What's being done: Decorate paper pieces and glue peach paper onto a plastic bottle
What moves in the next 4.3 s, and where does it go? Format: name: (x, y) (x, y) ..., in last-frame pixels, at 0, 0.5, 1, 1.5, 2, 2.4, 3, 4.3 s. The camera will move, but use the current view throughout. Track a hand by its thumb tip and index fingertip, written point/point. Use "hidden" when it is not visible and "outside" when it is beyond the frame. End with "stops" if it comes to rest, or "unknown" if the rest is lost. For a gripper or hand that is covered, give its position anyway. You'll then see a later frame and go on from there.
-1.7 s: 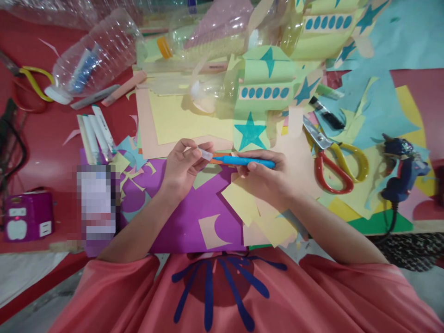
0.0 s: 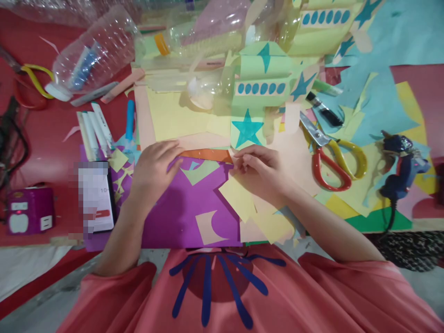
large peach paper sheet: (201, 142) (201, 142) (201, 142) (201, 142) (201, 142) (218, 133) (212, 135) (232, 169)
plastic bottle airplane with green paper: (247, 88) (247, 88) (247, 88) (247, 88) (247, 88) (247, 88) (248, 74) (247, 55)
pale yellow paper sheet: (182, 116) (182, 116) (182, 116) (182, 116) (182, 116) (180, 105) (179, 91) (169, 105)
left hand: (181, 157)/(185, 150) (204, 144)/(204, 145) (203, 142)/(203, 144) (205, 146)/(205, 146) (201, 143)/(203, 144) (196, 133)/(205, 134) (197, 120)/(203, 128) (215, 108)/(238, 104)
right hand: (240, 158)/(236, 160) (239, 157)/(235, 161) (238, 158)/(235, 161) (239, 158)/(235, 161) (240, 158)/(235, 161) (240, 159)/(232, 161) (233, 126)/(218, 121) (257, 203)/(238, 194)

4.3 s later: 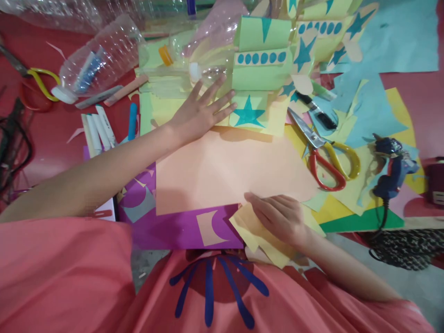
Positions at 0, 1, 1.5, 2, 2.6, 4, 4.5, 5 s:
large peach paper sheet: (232, 169) (257, 195) (248, 190) (241, 166) (235, 159) (225, 157) stops
plastic bottle airplane with green paper: (246, 63) (247, 73) stops
pale yellow paper sheet: (172, 108) (182, 113) stops
left hand: (215, 112)/(237, 108) (220, 229)/(241, 214) (212, 227)/(231, 220) (215, 209)/(234, 197) (216, 205)/(232, 190) (181, 167)/(183, 170) (211, 184)/(210, 162) (209, 181)/(214, 160)

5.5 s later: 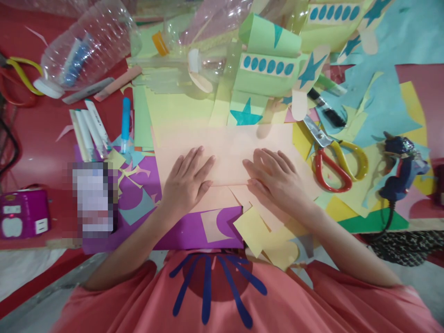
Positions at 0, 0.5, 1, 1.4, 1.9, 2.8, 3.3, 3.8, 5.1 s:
large peach paper sheet: (226, 155) (226, 156) (225, 156) (227, 155) (226, 157) (228, 158) (226, 157) (227, 157) (206, 134)
left hand: (209, 181)/(215, 158) (210, 181)/(214, 158) (210, 179)/(213, 156) (212, 181)/(213, 156) (211, 183)/(221, 173) (215, 204)/(218, 187) (183, 209)/(188, 185) (180, 210)/(178, 188) (198, 157)/(203, 155)
right hand: (250, 180)/(244, 164) (250, 179)/(245, 163) (243, 187)/(232, 174) (228, 200)/(214, 188) (278, 200)/(275, 184) (269, 205)/(262, 194) (292, 207)/(279, 196) (296, 195)/(292, 180) (257, 200)/(251, 206)

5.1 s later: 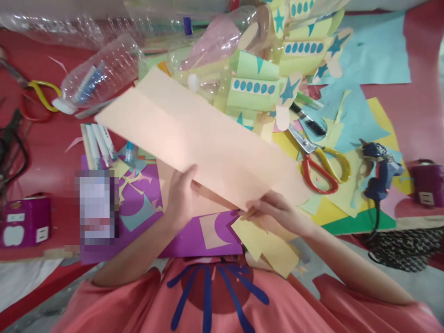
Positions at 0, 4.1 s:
large peach paper sheet: (205, 143) (218, 92)
left hand: (198, 163)/(202, 162) (190, 139)/(189, 138)
right hand: (252, 201)/(247, 208) (273, 121)/(269, 133)

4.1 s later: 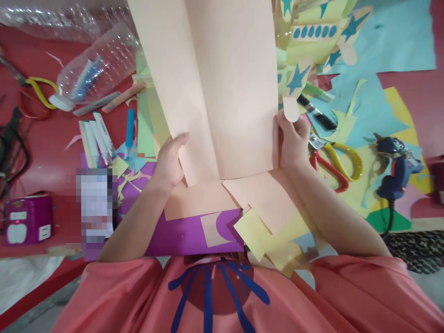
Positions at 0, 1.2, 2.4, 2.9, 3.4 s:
large peach paper sheet: (219, 83) (174, 94) (177, 106) (175, 103) (176, 102)
scissors with red and yellow handles: hidden (349, 183) hidden hidden (278, 206)
left hand: (189, 135)/(188, 134) (169, 144)/(171, 140) (173, 143)/(180, 142) (174, 144)/(181, 140) (175, 146)/(183, 138)
right hand: (278, 114)/(273, 127) (337, 198)/(338, 187) unknown

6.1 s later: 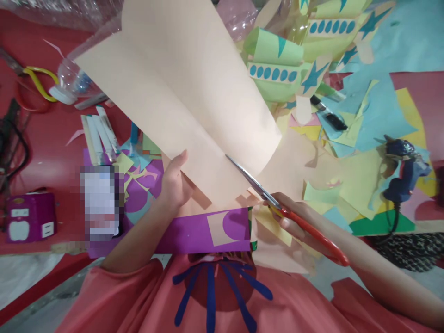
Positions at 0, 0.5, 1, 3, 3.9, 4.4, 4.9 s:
large peach paper sheet: (191, 102) (198, 112) (200, 111) (205, 118) (211, 131) (214, 137) (215, 139)
scissors with red and yellow handles: (277, 205) (288, 209) (282, 207) (271, 202) (279, 206) stops
left hand: (186, 150)/(192, 143) (191, 148)/(196, 146) (193, 152)/(198, 152) (196, 156)/(200, 156) unknown
right hand: (275, 220)/(262, 210) (288, 227)/(273, 217) (288, 224)/(266, 215) (274, 220)/(258, 209) (286, 224)/(267, 215) (277, 222)/(264, 212) (282, 228)/(264, 212)

